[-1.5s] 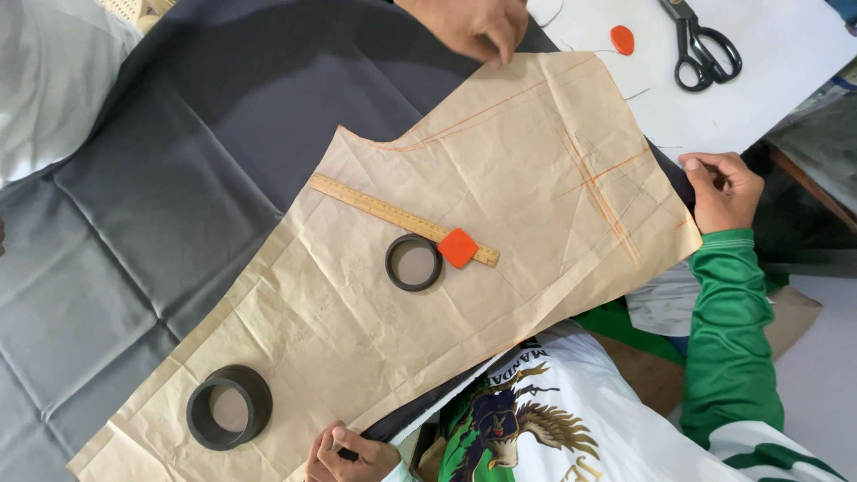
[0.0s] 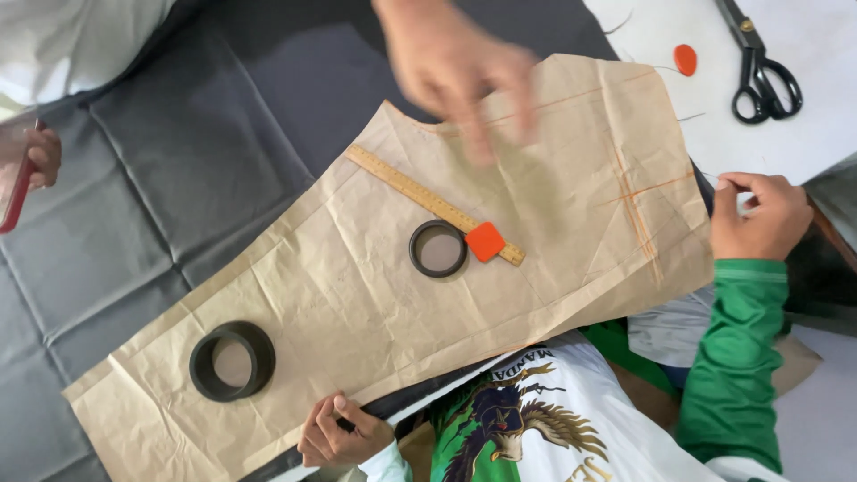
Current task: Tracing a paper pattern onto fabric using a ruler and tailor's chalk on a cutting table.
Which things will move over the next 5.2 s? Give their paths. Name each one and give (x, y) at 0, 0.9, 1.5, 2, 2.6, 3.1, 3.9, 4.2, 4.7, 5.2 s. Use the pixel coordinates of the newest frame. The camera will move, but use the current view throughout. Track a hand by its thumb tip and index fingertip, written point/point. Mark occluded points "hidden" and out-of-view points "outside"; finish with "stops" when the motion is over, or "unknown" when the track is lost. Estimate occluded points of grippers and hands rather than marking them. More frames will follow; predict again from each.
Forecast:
wooden ruler: (434, 204) (461, 200) (519, 147) (497, 106) (492, 100) (492, 101) (492, 106) (492, 97) (489, 99) (484, 104)
square orange tailor's chalk: (485, 241) (563, 221) (630, 108) (619, 24) (615, 26) (616, 30) (620, 38) (619, 14) (482, 68) (471, 92)
left hand: (331, 398)/(341, 401) (388, 395)/(385, 391) (603, 182)/(556, 151) (567, 115)/(519, 97) (567, 108)/(514, 86) (567, 107)/(515, 84) (559, 100)/(511, 83) stops
right hand: (726, 189)/(724, 179) (564, 240)/(563, 216) (610, 124)/(617, 100) (596, 26)/(590, 17) (575, 50)/(594, 31) (575, 44)/(599, 33) (576, 53)/(601, 41) (605, 20)/(591, 20) (482, 57)/(470, 61) (480, 79)/(463, 84)

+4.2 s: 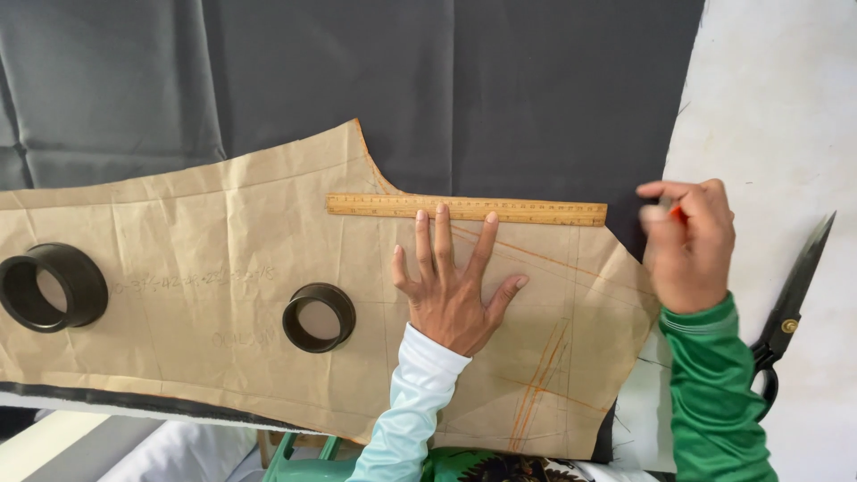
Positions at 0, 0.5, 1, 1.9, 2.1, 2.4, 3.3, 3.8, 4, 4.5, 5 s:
wooden ruler: (466, 209) (460, 209) (452, 210) (461, 211) (436, 224) (430, 217) (419, 216) stops
square orange tailor's chalk: (676, 212) (468, 181) (445, 188) (681, 187) (659, 236) (553, 257) (516, 177) (525, 183) (560, 157) (555, 268) (549, 391)
left hand: (525, 274)/(491, 215) (524, 275)/(491, 217) (526, 275)/(487, 217) (527, 277)/(489, 218) (494, 272)/(463, 239) (443, 225)/(373, 202) (419, 223)/(351, 195) (158, 342)/(95, 323) outside outside outside
right hand: (655, 211)/(644, 193) (471, 175)/(455, 168) (462, 185)/(438, 177) (705, 176)/(681, 168) (624, 234)/(638, 230) (517, 254)/(536, 241) (518, 169)/(516, 144) (529, 170)/(531, 152) (569, 147)/(571, 125) unknown

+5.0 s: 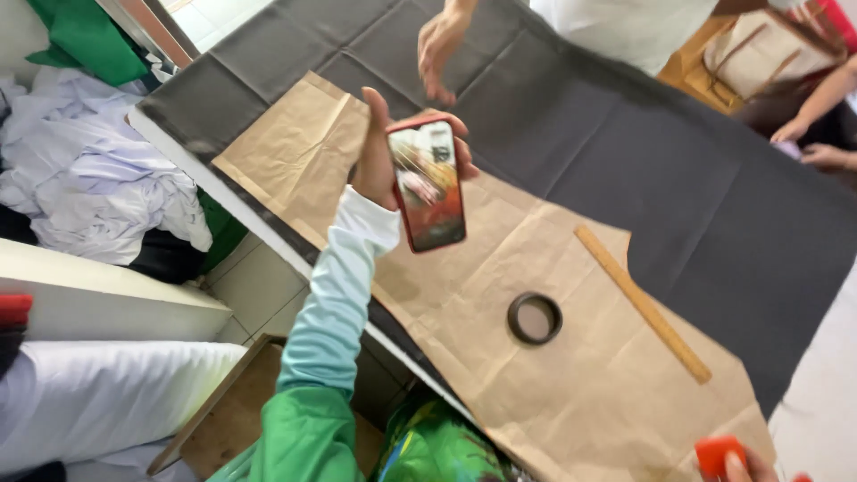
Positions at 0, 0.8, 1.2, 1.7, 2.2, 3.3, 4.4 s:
square orange tailor's chalk: (720, 457) outside outside outside outside (669, 282) (690, 302)
smartphone in red case: (428, 185) (432, 187) (397, 78) (438, 76) (444, 95) hidden hidden
left hand: (366, 90)/(461, 133) (405, 102)/(465, 145) (348, 42)/(356, 45) (419, 34)/(389, 54) (433, 108)/(430, 100) (652, 316)/(622, 269) (651, 315)/(623, 268)
right hand: (715, 462)/(716, 446) outside outside outside outside (667, 286)/(675, 267) (699, 307)/(689, 292)

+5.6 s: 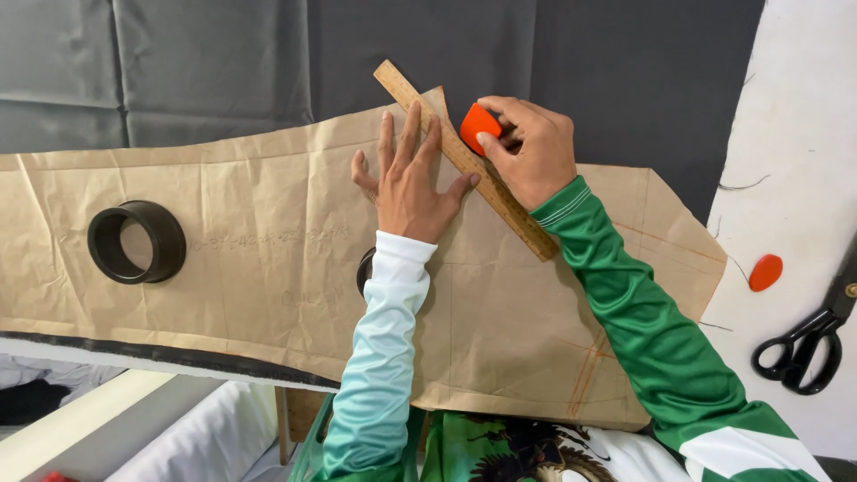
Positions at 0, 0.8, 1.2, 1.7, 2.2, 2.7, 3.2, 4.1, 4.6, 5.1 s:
wooden ruler: (466, 159) (460, 159) (452, 152) (452, 149) (450, 153) (458, 156) (458, 150) (442, 154) stops
square orange tailor's chalk: (479, 129) (503, 130) (475, 113) (466, 109) (515, 148) (494, 214) (502, 212) (468, 94) (456, 85) (489, 108)
left hand: (478, 177)/(438, 120) (471, 180)/(438, 119) (458, 176)/(441, 107) (459, 173)/(443, 106) (457, 179)/(443, 105) (458, 169)/(442, 101) (459, 170)/(437, 95) (446, 175)/(438, 100) stops
right hand: (482, 129)/(479, 97) (511, 136)/(502, 103) (479, 121)/(476, 85) (468, 116)/(468, 80) (523, 153)/(514, 124) (500, 218)/(514, 212) (506, 220)/(522, 202) (472, 100)/(480, 71) (461, 92)/(467, 65) (494, 111)/(498, 80)

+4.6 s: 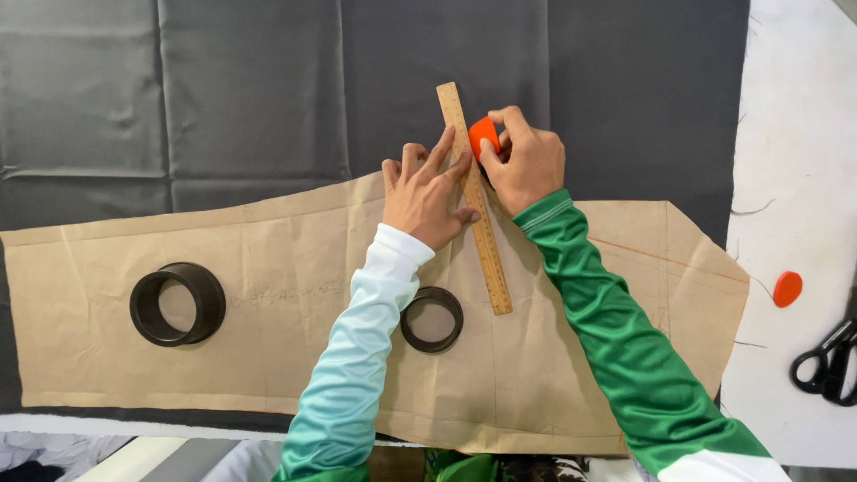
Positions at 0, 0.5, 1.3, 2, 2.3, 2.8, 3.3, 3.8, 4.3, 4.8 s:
wooden ruler: (474, 198) (474, 201) (477, 198) (468, 206) (485, 205) (488, 202) (490, 200) (496, 205) (841, 237) outside
square orange tailor's chalk: (483, 138) (517, 156) (486, 135) (580, 160) (495, 131) (467, 134) (562, 131) (556, 277) (828, 411) outside
left hand: (478, 220)/(470, 152) (478, 220)/(469, 153) (482, 218)/(471, 152) (473, 224)/(453, 164) (492, 223)/(464, 163) (497, 217)/(466, 153) (497, 217)/(471, 156) (603, 413)/(613, 408) outside outside
right hand: (488, 144)/(493, 120) (521, 159)/(524, 132) (488, 139)/(491, 117) (591, 163)/(593, 130) (511, 118)/(494, 128) (479, 120)/(467, 126) (594, 125)/(566, 123) (534, 286)/(558, 269) (813, 380)/(792, 397) outside/(846, 469)

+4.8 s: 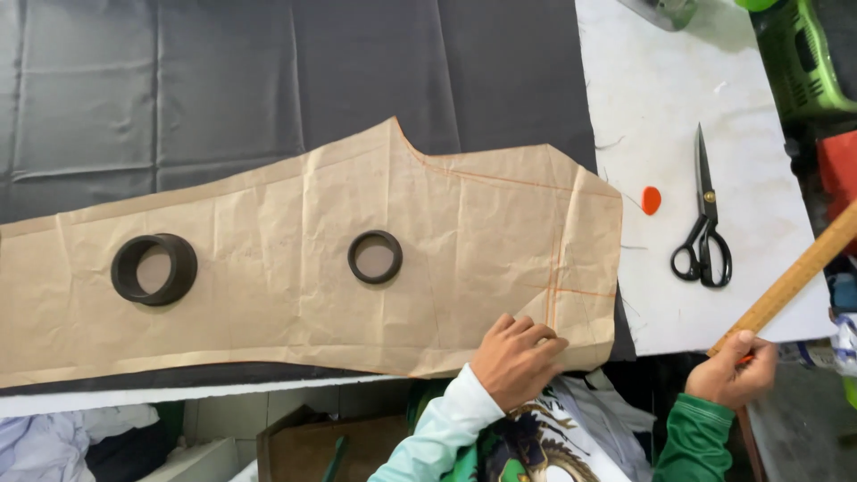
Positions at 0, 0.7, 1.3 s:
wooden ruler: (801, 270) (791, 247) (789, 248)
square orange tailor's chalk: (745, 359) (734, 321) (735, 322)
left hand: (564, 364)/(562, 345) (535, 348)/(529, 321) (559, 382)/(559, 334)
right hand: (750, 331)/(735, 342) (738, 294)/(726, 314) (737, 295)/(727, 316)

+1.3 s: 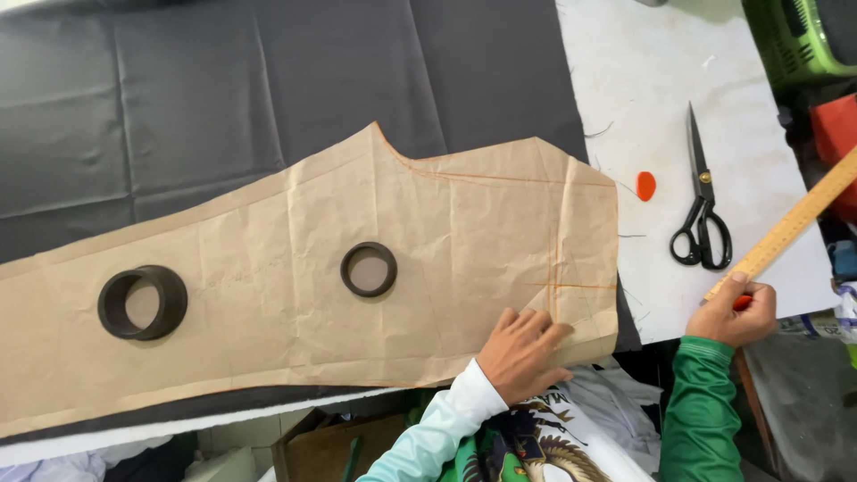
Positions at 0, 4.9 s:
wooden ruler: (793, 222) (749, 266)
left hand: (570, 380)/(566, 332) (373, 353)/(365, 346)

